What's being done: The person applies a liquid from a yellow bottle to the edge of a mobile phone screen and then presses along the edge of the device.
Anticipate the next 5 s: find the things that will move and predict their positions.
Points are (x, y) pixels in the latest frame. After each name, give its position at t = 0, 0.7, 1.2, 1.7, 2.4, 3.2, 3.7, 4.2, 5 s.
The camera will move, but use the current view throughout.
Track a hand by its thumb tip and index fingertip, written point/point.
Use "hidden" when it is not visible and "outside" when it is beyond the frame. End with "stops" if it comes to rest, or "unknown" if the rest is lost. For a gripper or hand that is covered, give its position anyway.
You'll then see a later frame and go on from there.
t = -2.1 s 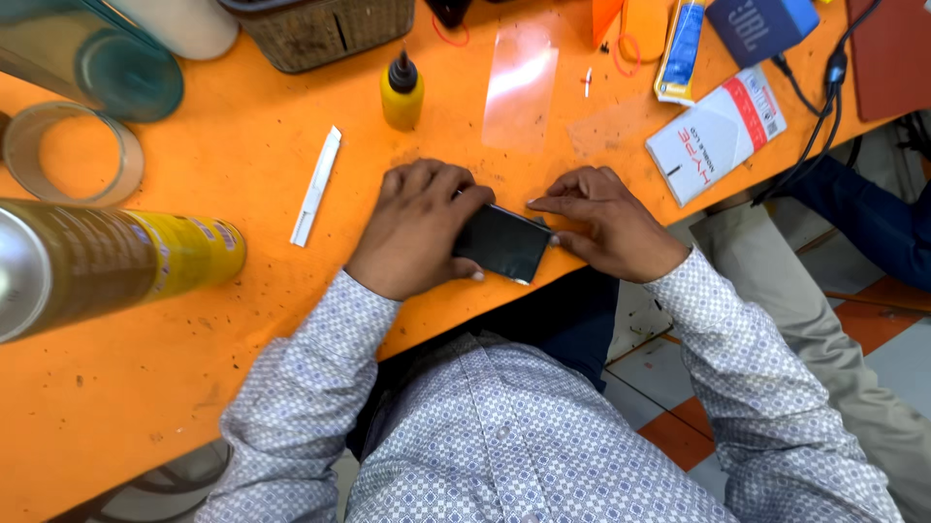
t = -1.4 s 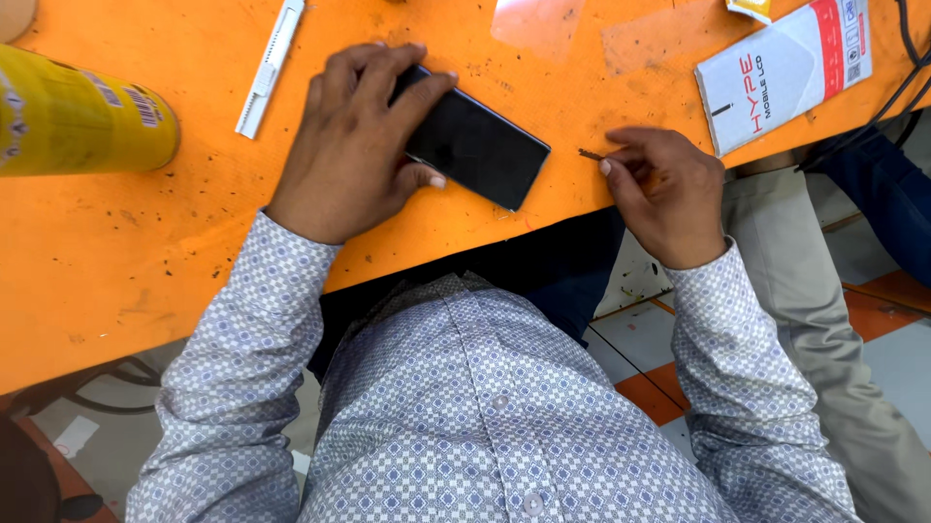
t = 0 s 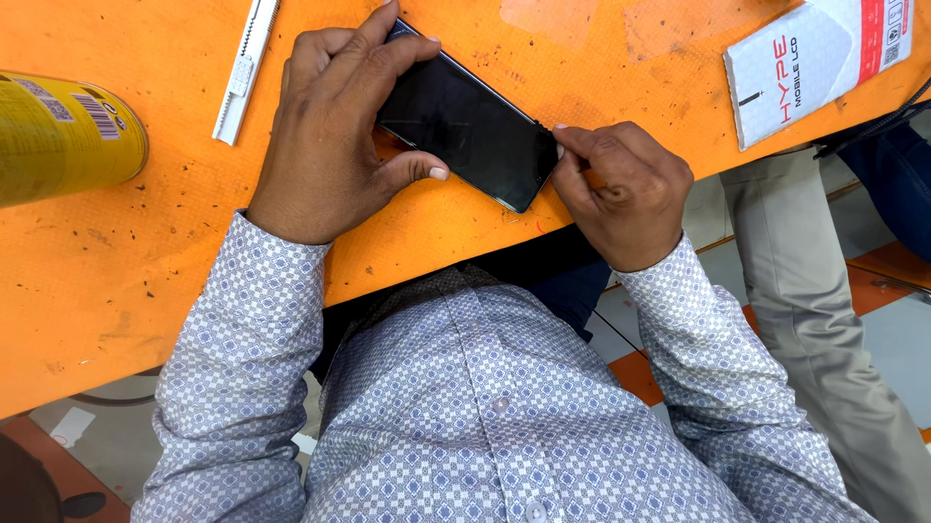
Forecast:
yellow squeeze bottle with black needle nozzle: hidden hidden hidden hidden (457, 153) (351, 58) (349, 64) stops
left hand: (445, 182)/(432, 50) (449, 181)/(430, 45) (418, 94)/(329, 2) (389, 28)/(364, 51) (442, 153)/(456, 112) (403, 59)/(378, 51) (395, 72)/(390, 58) (393, 72)/(391, 62) (391, 74)/(390, 68)

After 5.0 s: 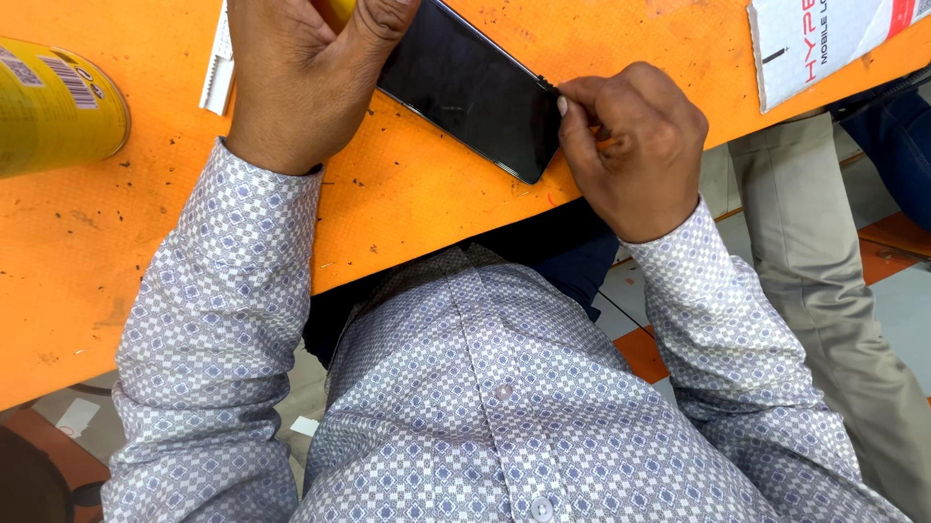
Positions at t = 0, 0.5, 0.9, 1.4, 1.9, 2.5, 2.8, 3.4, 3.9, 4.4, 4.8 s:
left hand: (386, 16)/(383, 13) (387, 13)/(378, 14) (382, 20)/(383, 8) (398, 10)/(382, 15) (387, 17)/(384, 13) (387, 19)/(388, 10) (392, 16)/(386, 15) (401, 11)/(391, 19) (394, 20)/(400, 1) (402, 11)/(395, 12) (400, 18)/(398, 2)
right hand: (574, 103)/(575, 97) (575, 109)/(574, 100) (570, 102)/(569, 96) (576, 102)/(576, 96) (575, 102)/(573, 96) (579, 98)/(580, 95) (581, 96)/(581, 93) (579, 87)/(580, 90) stops

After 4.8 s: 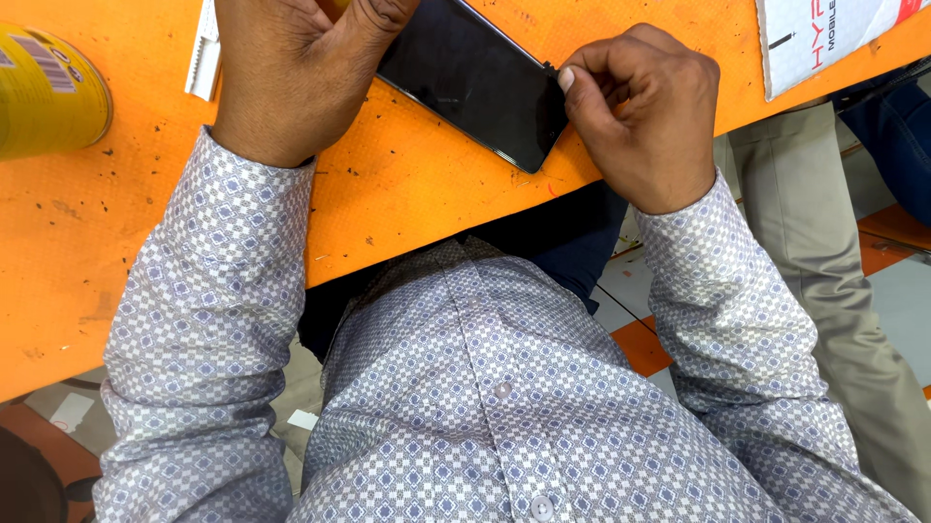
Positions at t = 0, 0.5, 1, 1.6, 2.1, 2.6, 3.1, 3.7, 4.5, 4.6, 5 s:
yellow squeeze bottle with black needle nozzle: (335, 4) (441, 84) (443, 82) (440, 84) (436, 82) (433, 84) (434, 85) (431, 87) stops
left hand: (395, 9)/outside (436, 118)/(444, 43) (453, 116)/(453, 29) (447, 112)/(441, 35) (435, 112)/(435, 39) (432, 109)/(432, 40) (430, 114)/(429, 45) (436, 119)/(429, 47) (434, 114)/(430, 44) (432, 114)/(428, 39) (432, 124)/(432, 40)
right hand: (577, 75)/(580, 81) (575, 76)/(578, 82) (573, 73)/(576, 79) (576, 84)/(577, 81) (565, 86)/(570, 86) (562, 83)/(568, 86) (628, 87)/(613, 77) (601, 104)/(581, 85) (568, 83)/(573, 92) (573, 85)/(573, 90) (582, 91)/(581, 97)

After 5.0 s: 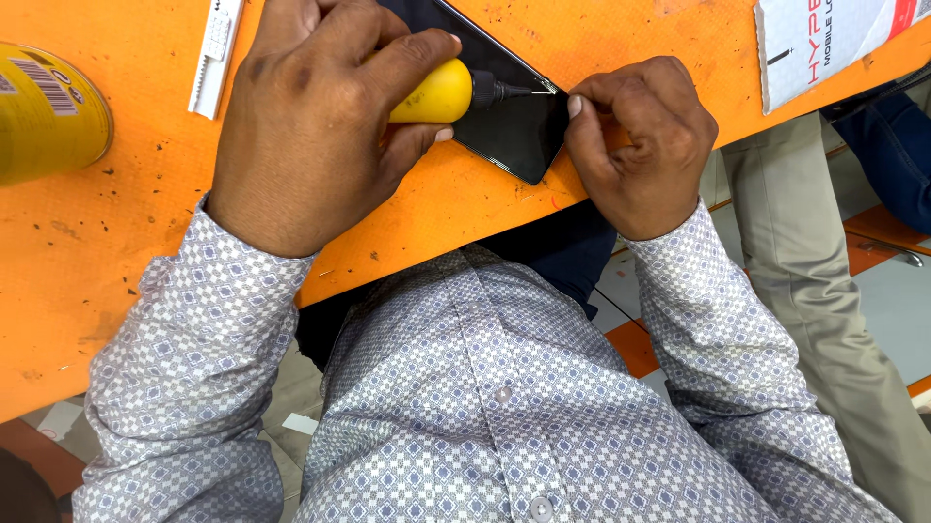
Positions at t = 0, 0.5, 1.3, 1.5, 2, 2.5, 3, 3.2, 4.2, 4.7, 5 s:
left hand: (437, 129)/(442, 45) (444, 143)/(445, 55) (432, 124)/(443, 51) (442, 117)/(451, 52) (441, 126)/(454, 53) (437, 124)/(428, 35) stops
right hand: (588, 99)/(586, 105) (588, 103)/(587, 100) (580, 100)/(582, 103) (579, 96)/(580, 102) (579, 100)/(579, 103) (573, 88)/(572, 94) (577, 92)/(571, 87) (577, 85)/(572, 91) stops

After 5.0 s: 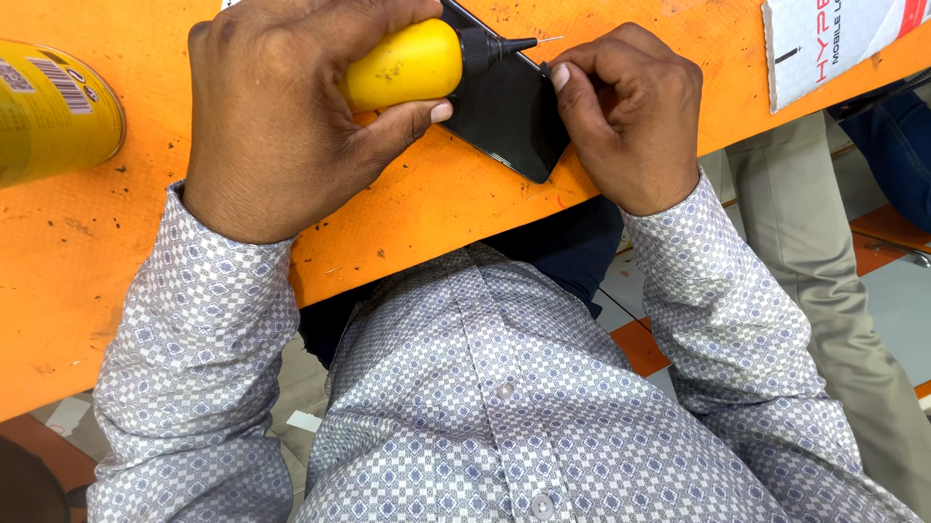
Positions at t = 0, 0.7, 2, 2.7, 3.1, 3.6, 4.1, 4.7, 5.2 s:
yellow squeeze bottle with black needle nozzle: (413, 64) (412, 65) (406, 68) (411, 79) (435, 85) (393, 54) (377, 47) stops
left hand: (429, 109)/(413, 15) (425, 113)/(411, 15) (426, 112)/(403, 22) (421, 116)/(411, 32) (434, 120)/(432, 43) (409, 103)/(388, 21) (407, 95)/(369, 29) stops
right hand: (569, 69)/(564, 79) (568, 69)/(566, 79) (558, 84)/(557, 87) (556, 78)/(558, 74) (557, 77)/(556, 73) (563, 78)/(559, 71) (565, 77)/(557, 70) (558, 67)/(557, 64) (556, 70)/(552, 56)

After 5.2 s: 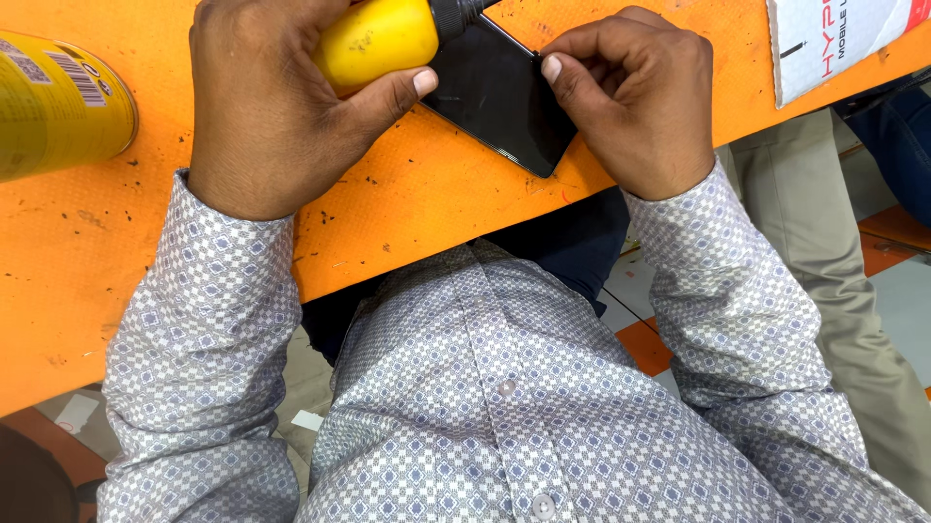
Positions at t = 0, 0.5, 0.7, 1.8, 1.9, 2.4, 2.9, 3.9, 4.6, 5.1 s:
right hand: (562, 60)/(558, 46) (558, 65)/(560, 68) (557, 61)/(558, 64) (558, 47)/(565, 46) (564, 50)/(563, 44) (559, 56)/(566, 54) (565, 53)/(566, 54) (555, 53)/(562, 51) (563, 64)/(567, 58) (550, 66)/(561, 72)

